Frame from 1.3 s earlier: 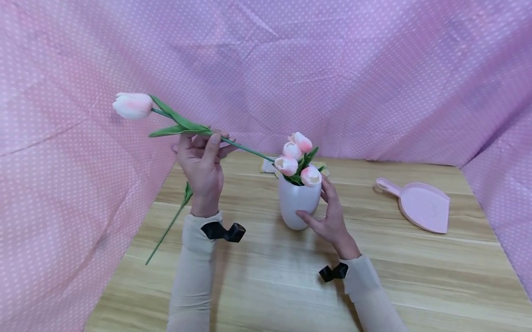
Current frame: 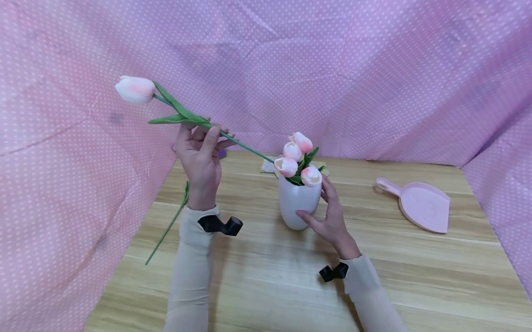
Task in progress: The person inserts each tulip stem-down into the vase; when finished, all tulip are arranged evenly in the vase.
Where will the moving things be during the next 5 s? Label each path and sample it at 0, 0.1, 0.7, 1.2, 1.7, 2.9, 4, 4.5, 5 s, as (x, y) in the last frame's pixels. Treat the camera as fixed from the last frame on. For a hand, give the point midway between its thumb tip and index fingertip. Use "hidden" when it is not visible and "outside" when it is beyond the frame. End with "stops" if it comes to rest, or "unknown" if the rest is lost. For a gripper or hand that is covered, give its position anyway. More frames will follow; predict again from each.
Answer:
pale pink tulip with green stem: (191, 116) (195, 114) (218, 113) (239, 114) (258, 128) (265, 133) (274, 140) stops
left hand: (210, 122) (214, 120) (237, 124) (261, 137) (275, 152) (271, 135) (279, 151) (238, 139) (175, 148)

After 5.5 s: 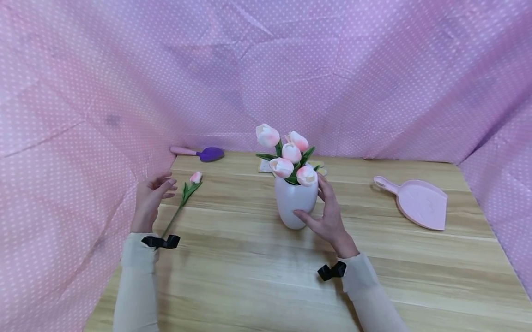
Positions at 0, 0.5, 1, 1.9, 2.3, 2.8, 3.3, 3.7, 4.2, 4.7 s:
pink tulip with green stem: (180, 207) (180, 207) (180, 206) (181, 207) (183, 211) (183, 209) (182, 203) (179, 198) (174, 193) (167, 190)
left hand: (168, 178) (170, 196) (178, 207) (179, 211) (180, 213) (182, 210) (180, 202) (176, 196) (170, 192) (164, 189)

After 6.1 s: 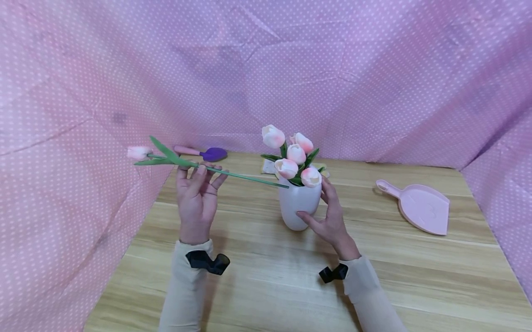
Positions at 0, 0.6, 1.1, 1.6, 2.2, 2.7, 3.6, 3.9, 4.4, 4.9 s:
pink tulip with green stem: (198, 166) (210, 166) (211, 164) (209, 160) (203, 156) (221, 154) (240, 162) (250, 162) (245, 157) (251, 157)
left hand: (194, 163) (209, 162) (211, 159) (213, 156) (207, 153) (231, 156) (265, 170) (275, 172) (261, 162) (240, 155)

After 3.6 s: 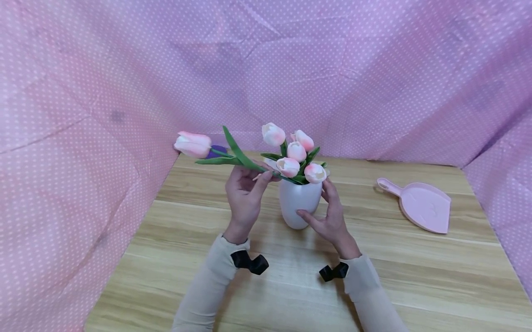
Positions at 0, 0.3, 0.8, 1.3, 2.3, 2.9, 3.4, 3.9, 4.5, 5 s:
pink tulip with green stem: (239, 160) (249, 161) (244, 156) (250, 156) (258, 161) (262, 172) (269, 166) (272, 166) (277, 165) (277, 164)
left hand: (265, 169) (275, 171) (261, 161) (239, 154) (264, 161) (270, 172) (279, 172) stops

